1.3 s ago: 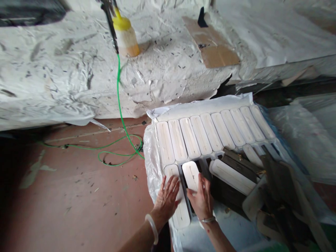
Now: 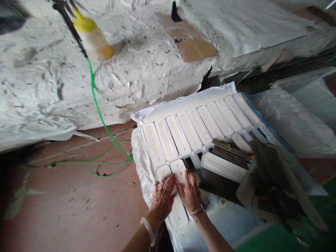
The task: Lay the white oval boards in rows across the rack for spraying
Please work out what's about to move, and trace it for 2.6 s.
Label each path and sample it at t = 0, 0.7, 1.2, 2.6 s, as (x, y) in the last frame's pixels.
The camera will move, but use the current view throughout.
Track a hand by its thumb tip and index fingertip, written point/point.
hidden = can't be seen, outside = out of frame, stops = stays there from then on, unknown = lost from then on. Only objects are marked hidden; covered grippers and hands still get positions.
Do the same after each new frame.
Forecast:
white oval board with olive pouch: (183, 183) (182, 183) (184, 187) (187, 189)
left hand: (170, 192)/(175, 179) (175, 191)/(178, 178) (177, 192)/(178, 178) (182, 191)/(183, 177)
right hand: (180, 183)/(186, 170) (180, 182)/(187, 170) (196, 195)/(194, 188) (205, 195)/(207, 196)

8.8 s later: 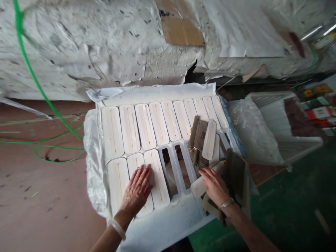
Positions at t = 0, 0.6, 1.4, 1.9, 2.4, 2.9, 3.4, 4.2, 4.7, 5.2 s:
white oval board with olive pouch: (208, 180) (219, 167) (186, 175) (177, 176) (172, 173) stops
white oval board with olive pouch: (209, 140) (209, 140) (209, 140) (209, 140) (209, 140) (209, 140) (209, 140) (205, 140) (215, 164) (201, 166)
left hand: (150, 184)/(151, 171) (151, 185)/(158, 175) (154, 183)/(158, 172) (154, 183)/(160, 174) (161, 178)/(164, 168) (163, 175)/(166, 165) (166, 176)/(167, 165) (170, 179)/(168, 165) (170, 178)/(171, 167) (169, 179)/(175, 168)
right hand: (204, 179)/(197, 174) (220, 162)/(221, 165) (184, 162)/(185, 166) (176, 163)/(178, 166) (173, 163)/(174, 166) (175, 163)/(178, 170) (205, 140)/(216, 138) (204, 141)/(212, 137) (216, 160)/(214, 163) (201, 162)/(202, 168)

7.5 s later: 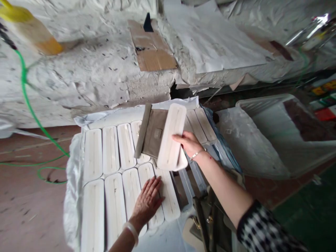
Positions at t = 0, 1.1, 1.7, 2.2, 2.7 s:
white oval board with olive pouch: (172, 137) (150, 131) stops
white oval board with olive pouch: (231, 188) (233, 196) (211, 176) (184, 187) (181, 185)
left hand: (161, 196)/(161, 182) (164, 196)/(163, 182) (165, 196)/(170, 184) (167, 197)/(168, 184) (176, 192)/(173, 176)
right hand: (173, 138)/(174, 137) (244, 195)/(232, 191) (215, 169)/(213, 172) (186, 179)/(187, 185) (179, 175)/(187, 182)

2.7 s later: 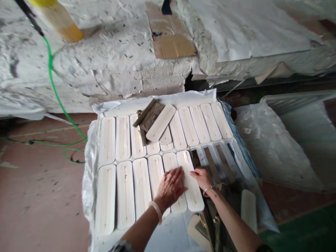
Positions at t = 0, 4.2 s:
white oval board with olive pouch: (249, 211) (228, 173)
right hand: (189, 171)/(196, 179) (236, 167)/(216, 170)

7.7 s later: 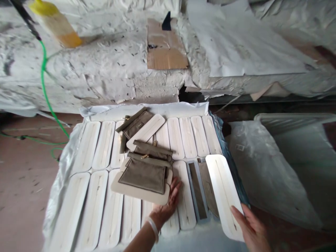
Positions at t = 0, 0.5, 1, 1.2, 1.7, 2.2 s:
white oval board with olive pouch: (226, 197) (221, 201) (216, 191) (213, 194) (206, 195) (212, 202)
left hand: (172, 194)/(176, 182) (179, 195)/(185, 183) (188, 197)/(186, 181) (193, 199)/(186, 180) (193, 198)/(187, 179) (192, 198)/(190, 181)
right hand: (231, 207)/(230, 204) (229, 209)/(227, 205) (225, 201)/(223, 201) (223, 201)/(221, 202) (220, 201)/(218, 203) (220, 206)/(219, 209)

